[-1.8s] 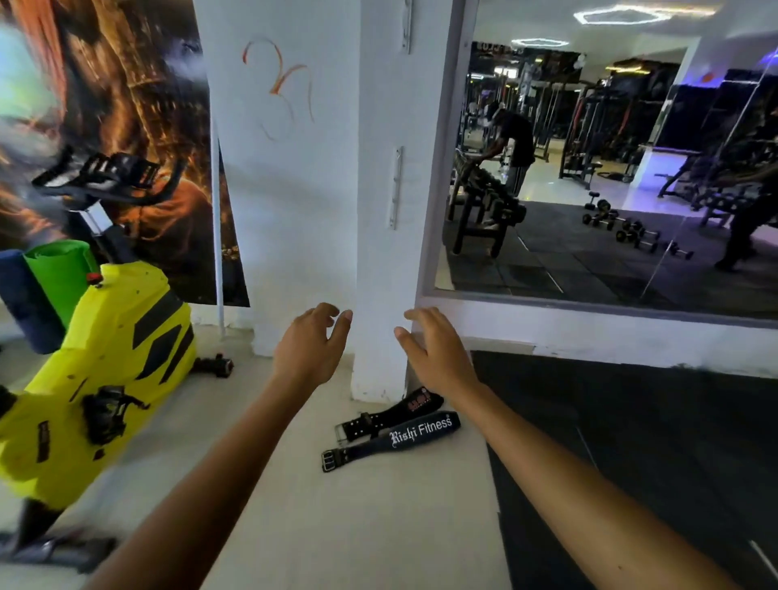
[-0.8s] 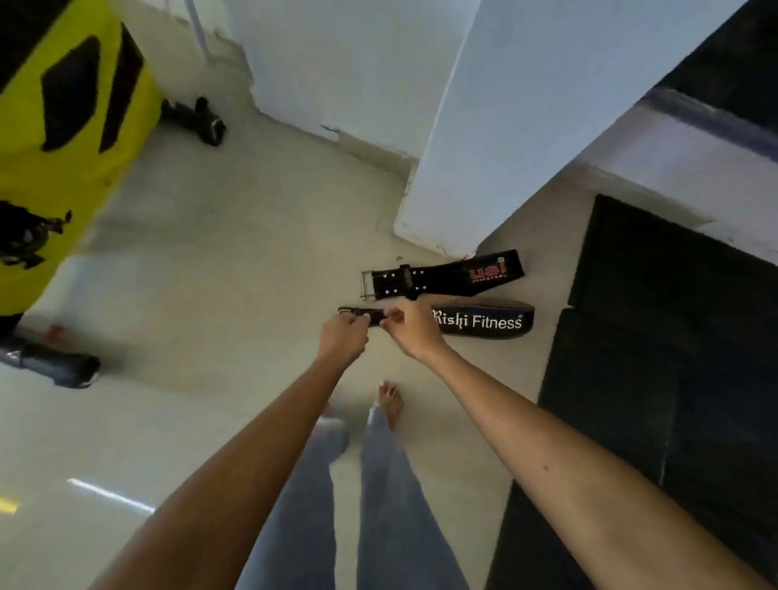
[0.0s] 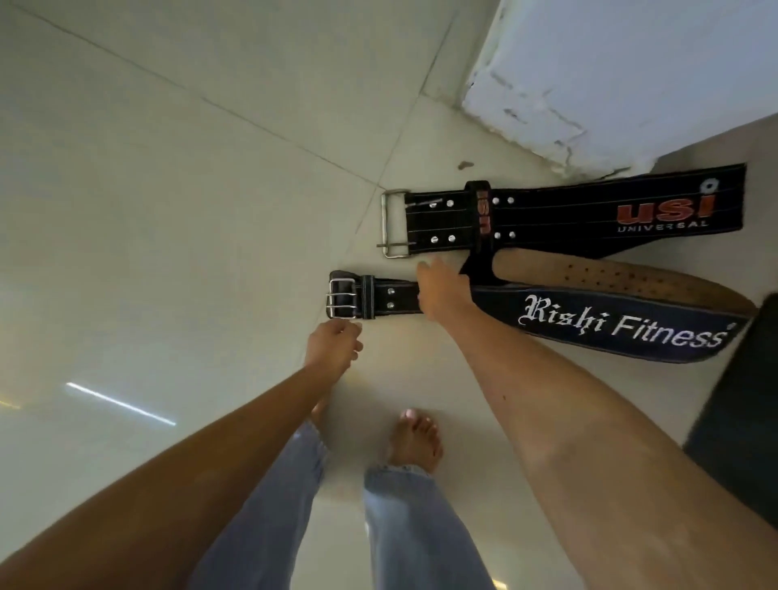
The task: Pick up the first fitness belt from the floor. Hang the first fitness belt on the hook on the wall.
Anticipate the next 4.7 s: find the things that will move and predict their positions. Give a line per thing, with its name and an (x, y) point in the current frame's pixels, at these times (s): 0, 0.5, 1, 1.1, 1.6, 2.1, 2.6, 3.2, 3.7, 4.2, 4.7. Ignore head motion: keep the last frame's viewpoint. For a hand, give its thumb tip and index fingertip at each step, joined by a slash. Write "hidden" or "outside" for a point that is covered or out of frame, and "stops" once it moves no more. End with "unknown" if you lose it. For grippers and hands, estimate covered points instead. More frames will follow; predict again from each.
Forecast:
black Rishi Fitness belt: (571, 319) (511, 379) hidden hidden hidden hidden hidden hidden hidden hidden hidden
left hand: (357, 328)/(362, 333) (402, 269)/(421, 301) unknown
right hand: (423, 297)/(424, 274) (448, 260)/(455, 293) unknown

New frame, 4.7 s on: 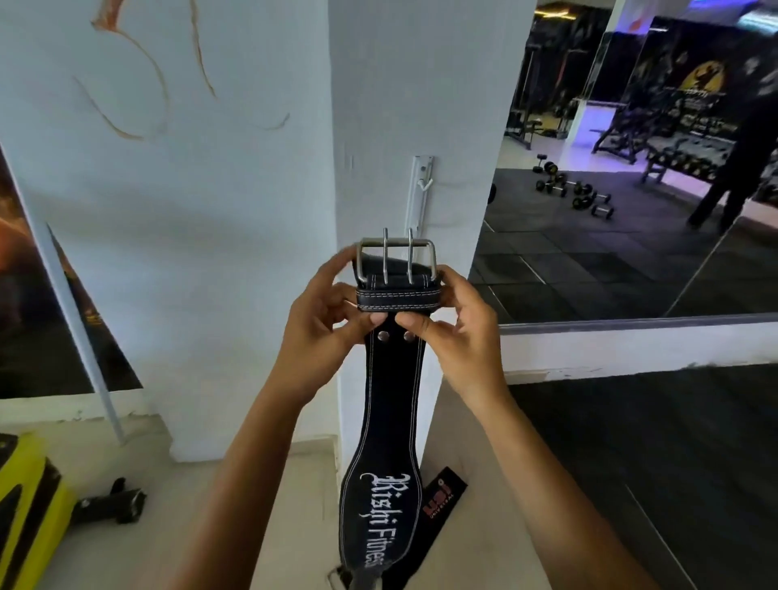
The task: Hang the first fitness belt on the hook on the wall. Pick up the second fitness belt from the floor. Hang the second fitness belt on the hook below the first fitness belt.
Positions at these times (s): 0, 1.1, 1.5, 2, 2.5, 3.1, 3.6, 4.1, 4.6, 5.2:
black Rishi Fitness belt: (383, 493) (469, 106) (439, 123) (435, 224) stops
black USI belt with red logo: (428, 521) (428, 521) (428, 521) (428, 521) (428, 521) (428, 521) (405, 522) (410, 528) (380, 511) (380, 501)
left hand: (382, 313)/(353, 247) outside outside outside (389, 318)/(384, 296) (364, 521)/(365, 520) outside (372, 574)/(377, 578) (358, 484)/(358, 489) (371, 425)/(363, 427)
right hand: (400, 316)/(422, 273) outside outside outside (402, 319)/(403, 299) (383, 525)/(381, 519) (375, 557)/(363, 536) (366, 565)/(370, 558) (359, 481)/(361, 482) (363, 385)/(359, 388)

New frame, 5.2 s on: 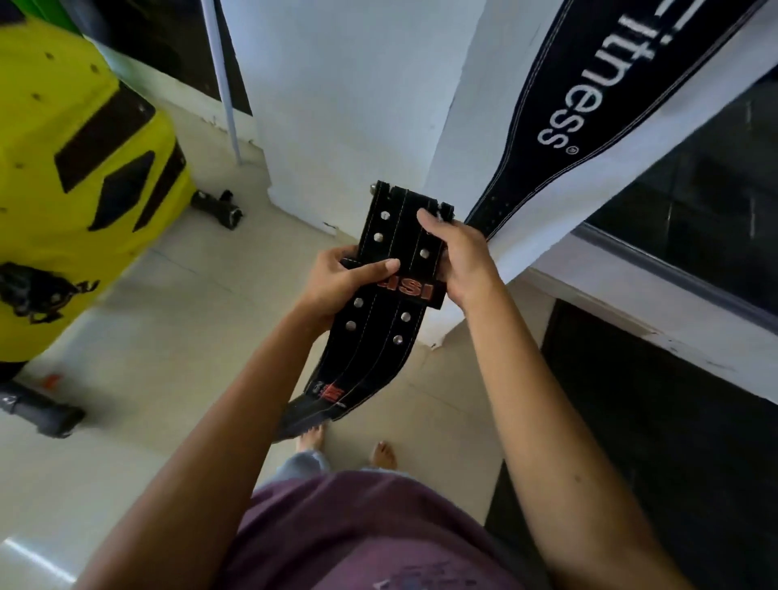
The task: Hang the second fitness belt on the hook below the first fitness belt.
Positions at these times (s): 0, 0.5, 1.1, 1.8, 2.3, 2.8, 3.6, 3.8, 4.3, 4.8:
black USI belt with red logo: (371, 341) (362, 327) (366, 328) (405, 331) (393, 348) (414, 361) (405, 371) (417, 341) (528, 173) outside
left hand: (395, 268)/(390, 265) (392, 243)/(385, 240) (390, 250)/(388, 246) (408, 351)/(414, 329) (432, 239)/(437, 219) (417, 350)/(418, 325) (416, 225)/(426, 261) (449, 171)/(452, 220) unknown
right hand: (415, 220)/(412, 222) (385, 289)/(386, 274) (387, 300)/(389, 282) (460, 252)/(464, 241) (411, 305)/(423, 279) (441, 306)/(451, 286) (450, 326)/(461, 273) (552, 240)/(491, 247) outside unknown

